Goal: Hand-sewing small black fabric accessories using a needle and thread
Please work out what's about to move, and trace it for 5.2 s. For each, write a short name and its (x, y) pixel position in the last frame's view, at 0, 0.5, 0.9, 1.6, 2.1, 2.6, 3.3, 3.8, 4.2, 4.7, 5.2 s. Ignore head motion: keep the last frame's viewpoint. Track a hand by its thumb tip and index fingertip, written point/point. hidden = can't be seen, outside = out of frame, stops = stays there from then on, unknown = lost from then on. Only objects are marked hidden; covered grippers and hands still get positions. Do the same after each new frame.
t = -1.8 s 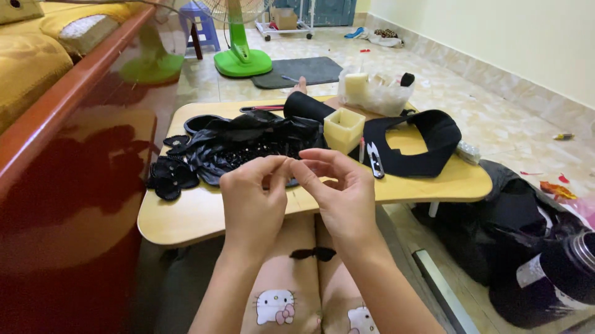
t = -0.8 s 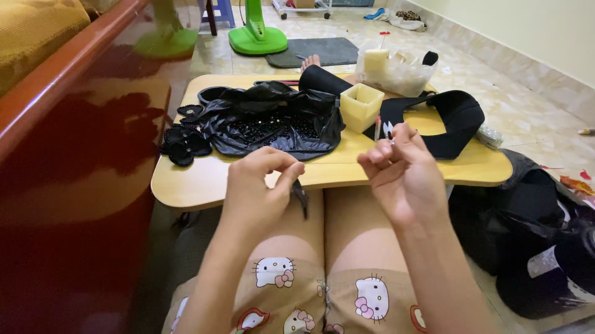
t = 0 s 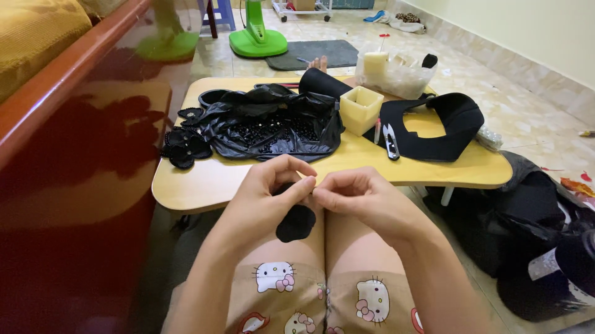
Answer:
black fabric bow: (294, 213) (308, 175) (297, 174) (282, 177) (287, 183) (285, 182) (296, 173) (295, 170) (297, 171) (297, 172) (280, 168)
sewing needle with thread: (313, 188) (317, 155) (316, 159) (307, 165) (305, 171) (307, 167) (313, 156) (312, 153) (314, 151) (312, 151) (320, 152)
left hand: (312, 184)/(317, 172) (303, 150)/(311, 157) (319, 185)/(320, 160) (289, 178)/(302, 169) (292, 189)/(304, 179) (296, 180)/(301, 171) (306, 167)/(312, 161) (304, 161)/(311, 155) (308, 163)/(310, 152) (305, 158)/(310, 151) (288, 157)/(293, 153)
right hand: (310, 196)/(311, 203) (322, 152)/(318, 169) (318, 156)/(318, 171) (311, 167)/(313, 181) (308, 174)/(308, 178) (312, 167)/(305, 168) (317, 156)/(313, 152) (316, 156)/(313, 150) (317, 153)/(314, 147) (316, 156)/(317, 149) (326, 153)/(323, 149)

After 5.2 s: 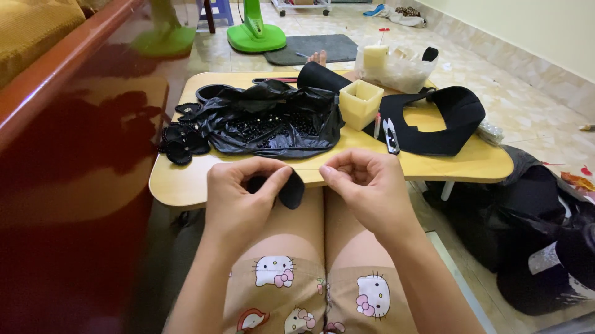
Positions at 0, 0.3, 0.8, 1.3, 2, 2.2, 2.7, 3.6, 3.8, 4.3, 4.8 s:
black fabric bow: (278, 186) (256, 183) (258, 183) (275, 179) (275, 179) (275, 180) (277, 180) (282, 180) (283, 181) (286, 182) (286, 185)
sewing needle with thread: (318, 169) (337, 161) (383, 132) (317, 150) (290, 162) (291, 162) (293, 161) (298, 161) (298, 162) (302, 172) (307, 178)
left hand: (286, 175)/(290, 170) (261, 167)/(265, 164) (259, 166)/(265, 163) (276, 162)/(282, 161) (285, 160)/(287, 157) (285, 160)/(287, 157) (286, 161)/(288, 157) (292, 162)/(290, 159) (292, 162)/(294, 160) (291, 165)/(295, 167) (298, 170)/(298, 170)
right hand: (324, 170)/(322, 166) (342, 164)/(340, 160) (386, 131)/(382, 139) (328, 143)/(320, 145) (303, 173)/(291, 166) (303, 175)/(291, 168) (305, 174)/(294, 166) (307, 171)/(296, 167) (306, 170)/(296, 169) (333, 144)/(317, 157) (315, 151)/(306, 157)

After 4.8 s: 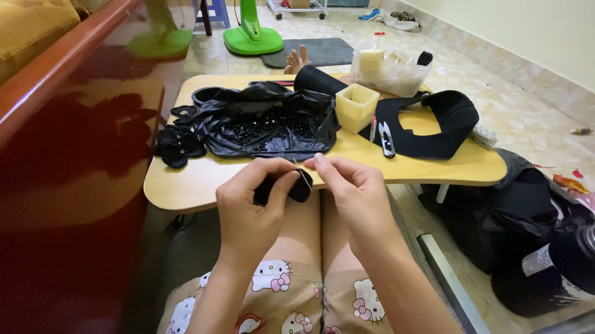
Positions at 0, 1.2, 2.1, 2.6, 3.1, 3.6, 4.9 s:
black fabric bow: (285, 186) (279, 202) (270, 184) (268, 187) (267, 184) (272, 186) (275, 188)
sewing needle with thread: (306, 180) (310, 195) (297, 181) (320, 159) (313, 175) (308, 183) (304, 188)
left hand: (297, 171)/(298, 171) (292, 189)/(295, 191) (289, 172)/(291, 164) (289, 180)/(288, 180) (291, 181)/(287, 183) (295, 183)/(293, 183) (296, 190)/(295, 190)
right hand: (314, 154)/(305, 159) (297, 202)/(296, 191) (298, 184)/(296, 174) (327, 160)/(316, 158) (317, 174)/(318, 166) (312, 179)/(312, 175) (306, 189)/(307, 186)

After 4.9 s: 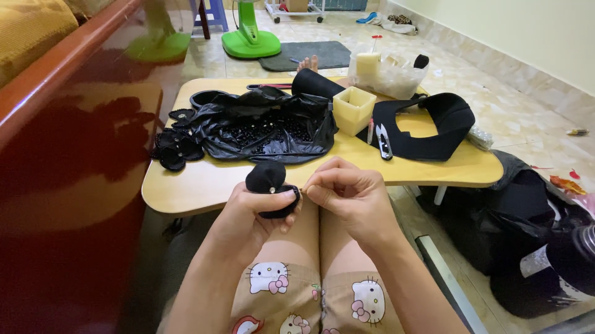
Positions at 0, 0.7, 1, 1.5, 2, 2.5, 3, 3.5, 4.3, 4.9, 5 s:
black fabric bow: (272, 189) (269, 176) (276, 176) (278, 179) (287, 183) (264, 187) (255, 182) (261, 182) stops
sewing needle with thread: (301, 189) (309, 180) (309, 184) (301, 179) (306, 179) (356, 150) (346, 155) (327, 160) (340, 151) (335, 152) (334, 153)
left hand: (293, 191)/(292, 191) (291, 180)/(290, 183) (298, 180)/(298, 183) (301, 181)/(299, 190) (307, 195)/(301, 207) (283, 201)/(277, 213) (272, 183)/(280, 186) (276, 180)/(283, 181) (285, 187)/(282, 190) (279, 183)/(281, 189) (281, 184)/(282, 189)
right hand: (303, 190)/(305, 187) (315, 179)/(313, 177) (314, 179)/(314, 183) (296, 187)/(300, 171) (306, 181)/(303, 180) (361, 150)/(354, 153) (356, 146)/(347, 158) (333, 158)/(325, 163) (346, 147)/(340, 151) (340, 152)/(335, 156) (340, 151)/(335, 155)

